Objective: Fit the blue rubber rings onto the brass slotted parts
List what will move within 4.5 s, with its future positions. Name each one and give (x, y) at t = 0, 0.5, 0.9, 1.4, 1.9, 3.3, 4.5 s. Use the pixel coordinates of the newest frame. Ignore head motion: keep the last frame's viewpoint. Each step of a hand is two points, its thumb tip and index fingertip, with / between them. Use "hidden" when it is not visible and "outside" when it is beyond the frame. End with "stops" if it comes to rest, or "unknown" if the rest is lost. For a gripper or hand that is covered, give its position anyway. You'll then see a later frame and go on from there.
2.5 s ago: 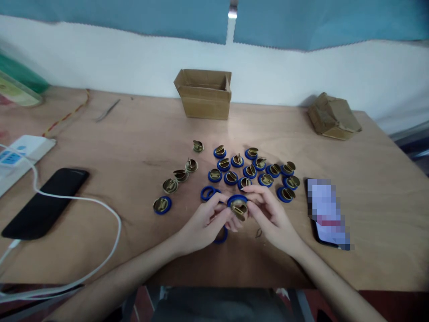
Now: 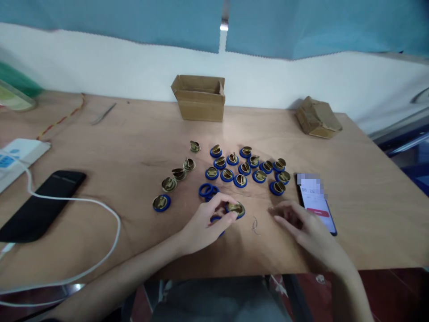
brass slotted part with blue ring: (235, 210) (237, 214) (236, 213) (233, 209) (234, 213) (232, 208) (227, 204)
left hand: (235, 213)/(236, 208) (237, 218)/(239, 213) (237, 218)/(239, 213) (233, 218)/(232, 201) (236, 223)/(233, 201) (240, 226)/(236, 198) (238, 222)/(232, 194)
right hand: (277, 214)/(275, 210) (272, 212)/(268, 212) (262, 209)/(270, 213) (262, 207)/(272, 213) (261, 208)/(272, 217) (247, 212)/(243, 220) (248, 200)/(239, 203)

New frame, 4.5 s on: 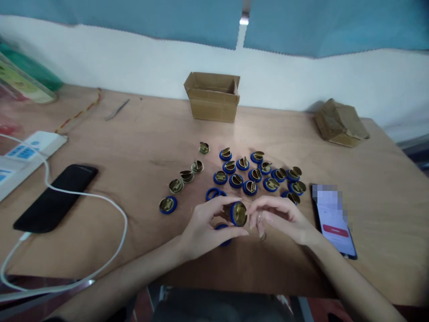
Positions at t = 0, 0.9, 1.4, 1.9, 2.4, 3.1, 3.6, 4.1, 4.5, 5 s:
left hand: (248, 235)/(242, 204) (248, 236)/(243, 206) (247, 235)/(242, 204) (247, 235)/(243, 205) (246, 233)/(242, 206) (242, 225)/(242, 199) (240, 221)/(244, 208) (236, 221)/(241, 214) (234, 219)/(242, 215) (241, 221)/(238, 203)
right hand: (261, 215)/(250, 215) (261, 198)/(264, 202) (254, 194)/(253, 201) (258, 209)/(264, 225) (245, 221)/(250, 227) (243, 219)/(242, 224) (244, 222)/(239, 223) (241, 226)/(236, 227) (241, 225)/(235, 223) (244, 219)/(241, 213)

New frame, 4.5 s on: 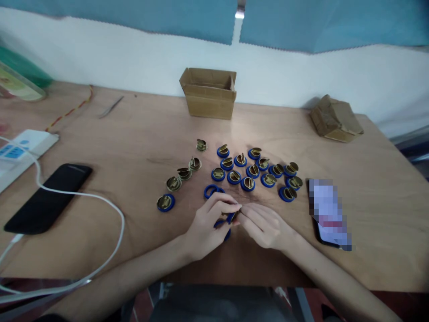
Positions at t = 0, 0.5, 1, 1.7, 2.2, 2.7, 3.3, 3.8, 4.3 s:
brass slotted part with blue ring: (233, 216) (233, 207) (232, 219) (221, 185) (206, 175) (203, 175) (215, 178) stops
brass slotted part: (174, 183) (174, 183) (174, 183) (174, 183) (174, 183) (174, 183) (174, 183) (174, 183) (185, 187)
blue rubber ring: (223, 231) (223, 231) (223, 231) (223, 231) (223, 231) (223, 231) (223, 231) (221, 231) (231, 226)
left hand: (232, 215)/(240, 210) (239, 216)/(236, 199) (234, 220)/(241, 207) (222, 191)/(220, 175) (207, 179)/(202, 167) (208, 182)/(199, 174) (211, 182)/(213, 171) (180, 186)/(171, 175) (188, 192)/(184, 188)
right hand: (239, 221)/(233, 219) (242, 214)/(239, 208) (233, 228)/(235, 228) (247, 192)/(244, 197) (242, 200)/(243, 201) (240, 203)/(240, 207) (236, 211)/(236, 214) (224, 243)/(216, 222) (230, 237)/(228, 218)

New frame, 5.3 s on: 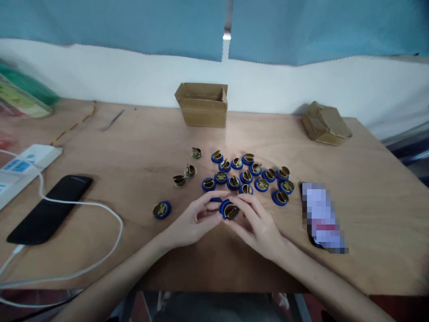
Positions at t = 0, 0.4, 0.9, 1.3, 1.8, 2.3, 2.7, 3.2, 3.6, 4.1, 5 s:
left hand: (224, 217)/(231, 196) (225, 214)/(232, 195) (225, 212)/(231, 196) (226, 215)/(232, 197) (225, 214)/(231, 198) (223, 216)/(229, 200) (225, 211)/(229, 199) (225, 207)/(228, 197) (226, 215)/(227, 203) (230, 222)/(224, 210) (231, 223)/(227, 214)
right hand: (229, 219)/(228, 200) (228, 218)/(228, 200) (236, 215)/(227, 199) (237, 222)/(221, 201) (237, 218)/(224, 198) (238, 214)/(227, 201) (238, 212)/(230, 204) (238, 212)/(229, 207) (238, 224)/(226, 218) (258, 225)/(255, 218) (256, 238)/(256, 240)

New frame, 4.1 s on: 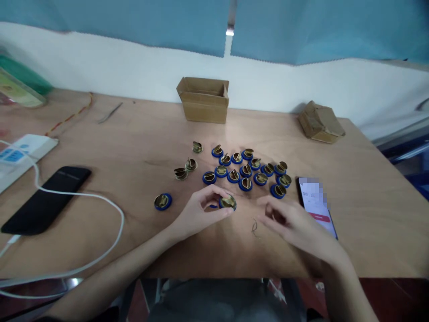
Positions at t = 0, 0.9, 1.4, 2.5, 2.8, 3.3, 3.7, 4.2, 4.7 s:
brass slotted part: (228, 201) (228, 202) (228, 203) (225, 204) (225, 206) stops
blue rubber ring: (228, 205) (227, 206) (227, 204) (223, 205) (223, 208) (224, 208) (224, 209) (226, 211) (226, 213)
small wire clip: (255, 227) (251, 232) (249, 235) (233, 204) (231, 202) (230, 202) hidden hidden hidden
left hand: (231, 211)/(225, 200) (232, 212)/(228, 205) (232, 214)/(227, 196) (229, 216)/(227, 197) (229, 216)/(229, 198) (231, 219)/(228, 196) (229, 219)/(228, 200) stops
right hand: (257, 215)/(254, 208) (254, 229)/(255, 230) (255, 234)/(248, 234) (237, 204)/(237, 208) (234, 206)/(235, 208) (233, 204)/(235, 207) (230, 210)/(232, 212) (229, 214)/(231, 214) (226, 217)/(232, 214)

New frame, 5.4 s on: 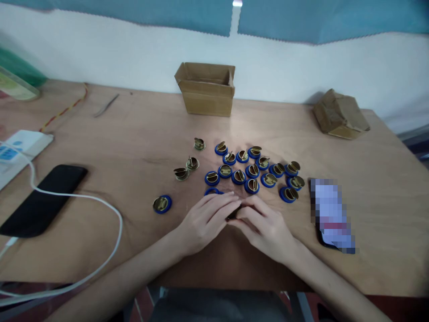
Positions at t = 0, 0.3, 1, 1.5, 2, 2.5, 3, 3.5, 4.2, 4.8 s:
brass slotted part: (233, 215) (232, 218) (230, 222) (229, 222) (228, 221) (227, 220) (234, 225) (231, 223) (205, 185) (188, 188)
blue rubber ring: hidden hidden hidden hidden hidden hidden (234, 222) (222, 208) (205, 188) (190, 190)
left hand: (227, 216)/(240, 204) (226, 216)/(240, 210) (229, 218)/(236, 218) (230, 221)/(238, 220) (230, 220)/(236, 220) (227, 220)/(236, 215) (238, 230)/(239, 214) (233, 229)/(240, 215) (212, 192)/(203, 179) (197, 190)/(191, 181)
right hand: (234, 219)/(236, 221) (234, 221)/(234, 223) (236, 226)/(233, 226) (236, 226)/(231, 228) (236, 223)/(234, 230) (232, 227)/(232, 222) (234, 222)/(237, 215) (233, 220)/(236, 204) (255, 199)/(254, 201) (273, 245)/(269, 239)

